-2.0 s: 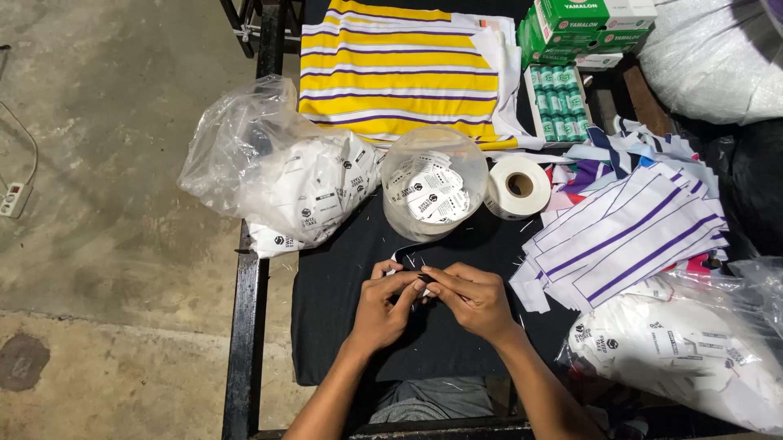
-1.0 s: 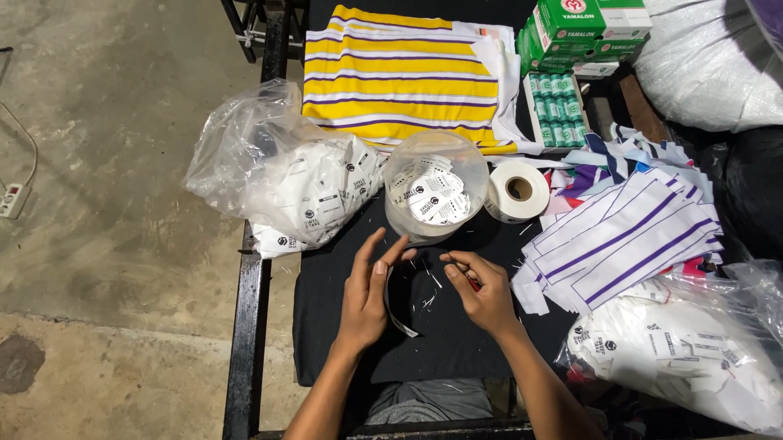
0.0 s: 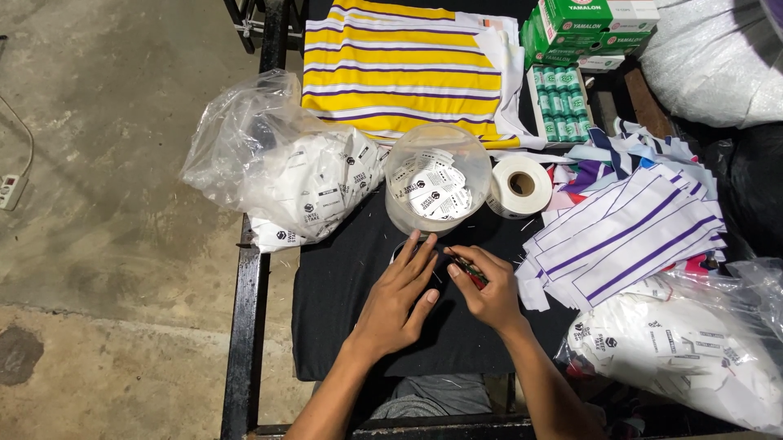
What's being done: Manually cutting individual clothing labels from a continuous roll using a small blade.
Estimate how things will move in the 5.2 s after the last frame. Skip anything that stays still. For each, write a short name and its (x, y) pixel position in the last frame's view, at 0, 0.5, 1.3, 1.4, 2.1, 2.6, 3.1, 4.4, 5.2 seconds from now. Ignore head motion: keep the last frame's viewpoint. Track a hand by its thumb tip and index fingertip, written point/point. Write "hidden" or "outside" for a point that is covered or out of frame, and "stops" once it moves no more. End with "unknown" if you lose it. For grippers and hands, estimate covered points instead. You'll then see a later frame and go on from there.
small thread snips: (467, 270) (464, 274) (442, 293) (443, 294) (448, 288) (452, 283) (453, 281) (458, 295) hidden
printed white label strip: (396, 253) (394, 256) (391, 267) (392, 268) (393, 267) (392, 269) (391, 302) (415, 280) (427, 279)
left hand: (440, 292)/(441, 254) (445, 300)/(438, 248) (448, 306)/(435, 247) (449, 304)/(435, 245) (445, 298)/(425, 238) (443, 302)/(433, 244) (377, 264)/(383, 227) (404, 266)/(418, 266) (421, 285)/(423, 264)
right hand: (448, 261)/(442, 249) (447, 268)/(439, 250) (426, 290)/(434, 296) (423, 293)/(435, 297) (418, 286)/(422, 290) (433, 272)/(433, 270) (430, 276)/(428, 280) (430, 291)/(427, 296) (421, 327)/(430, 331)

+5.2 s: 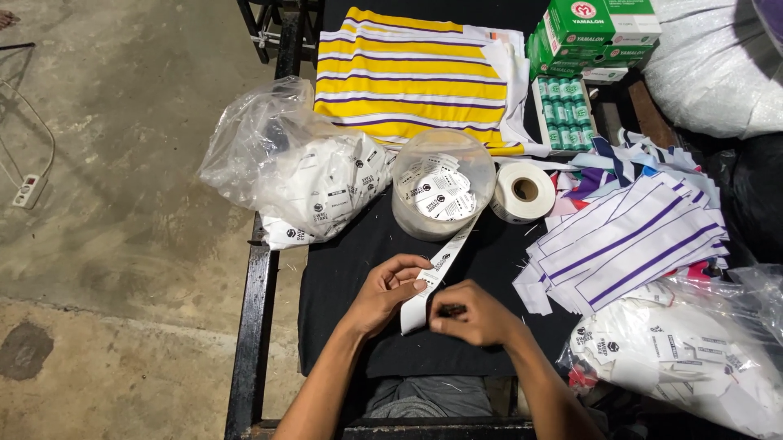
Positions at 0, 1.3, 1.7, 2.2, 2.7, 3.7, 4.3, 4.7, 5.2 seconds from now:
right hand: (424, 324)/(433, 329) (455, 270)/(443, 272) (446, 281)/(432, 276) (444, 280)/(428, 274) stops

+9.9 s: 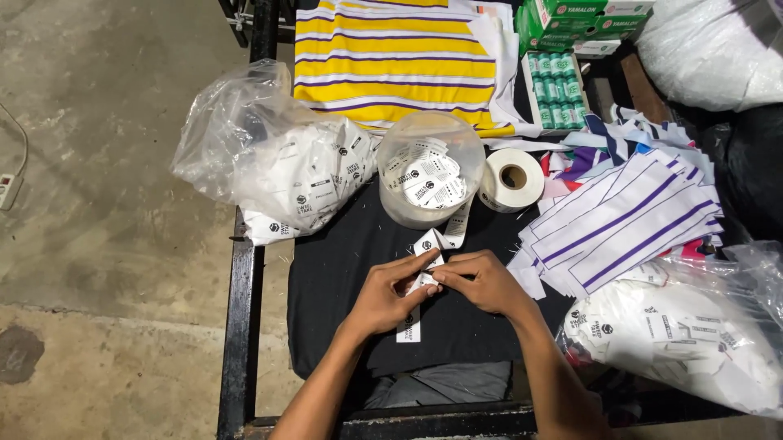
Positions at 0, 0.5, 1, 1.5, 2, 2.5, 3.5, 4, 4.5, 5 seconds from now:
small thread snips: (437, 271) (441, 274) (460, 265) (449, 278) (452, 278) (486, 258) (460, 258) (458, 253) (464, 255) (467, 283)
white label roll: (511, 180) (511, 180) (511, 180) (511, 180) (511, 180) (511, 180) (511, 180) (511, 180) (511, 180) (504, 200)
printed white label strip: (422, 271) (428, 247) (414, 239) (414, 239) (414, 239) (414, 239) (414, 240) (413, 243) (436, 259) (414, 288)
single white clothing label: hidden (413, 309) (414, 303) (401, 267) (407, 262) (413, 261) (430, 175) stops
left hand: (432, 290)/(438, 250) (433, 291)/(434, 247) (423, 273)/(419, 239) (373, 241)/(382, 226) (402, 271)/(398, 241) (397, 254)/(404, 246) (430, 155)/(431, 139) (378, 234)/(385, 229) (402, 251)/(409, 236) (417, 267)/(418, 254)
right hand: (438, 274)/(422, 272) (441, 274)/(425, 268) (437, 285)/(433, 257) (423, 279)/(412, 271) (428, 280)/(417, 275) (451, 252)/(446, 242) (441, 257)/(437, 234) (439, 250)/(438, 233) (440, 253)/(443, 253) (438, 290)/(426, 297)

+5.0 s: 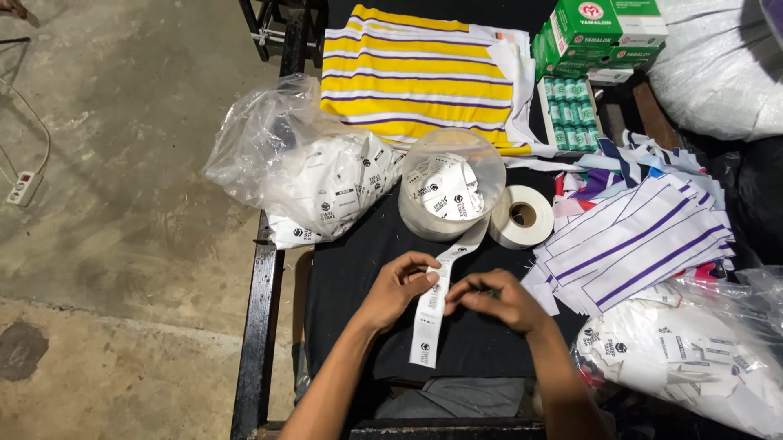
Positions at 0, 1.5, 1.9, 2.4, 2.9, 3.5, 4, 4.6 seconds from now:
small thread snips: (487, 293) (458, 288) stops
left hand: (434, 278)/(435, 265) (427, 293)/(429, 281) (427, 291)/(432, 279) (433, 299)/(437, 282) (437, 303)/(446, 278) stops
right hand: (459, 299)/(445, 306) (460, 294)/(446, 293) (460, 292)/(446, 292) (457, 297)/(443, 294) (454, 293)/(439, 290) stops

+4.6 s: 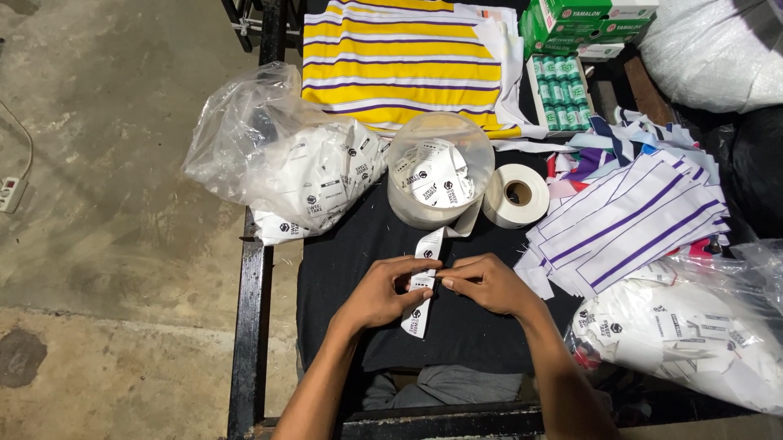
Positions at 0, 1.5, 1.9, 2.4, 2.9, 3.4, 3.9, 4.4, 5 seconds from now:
left hand: (429, 297)/(442, 267) (432, 302)/(443, 269) (415, 273)/(427, 261) (423, 276)/(431, 264) (428, 287)/(436, 272) (424, 288)/(433, 272) (426, 289)/(436, 272) stops

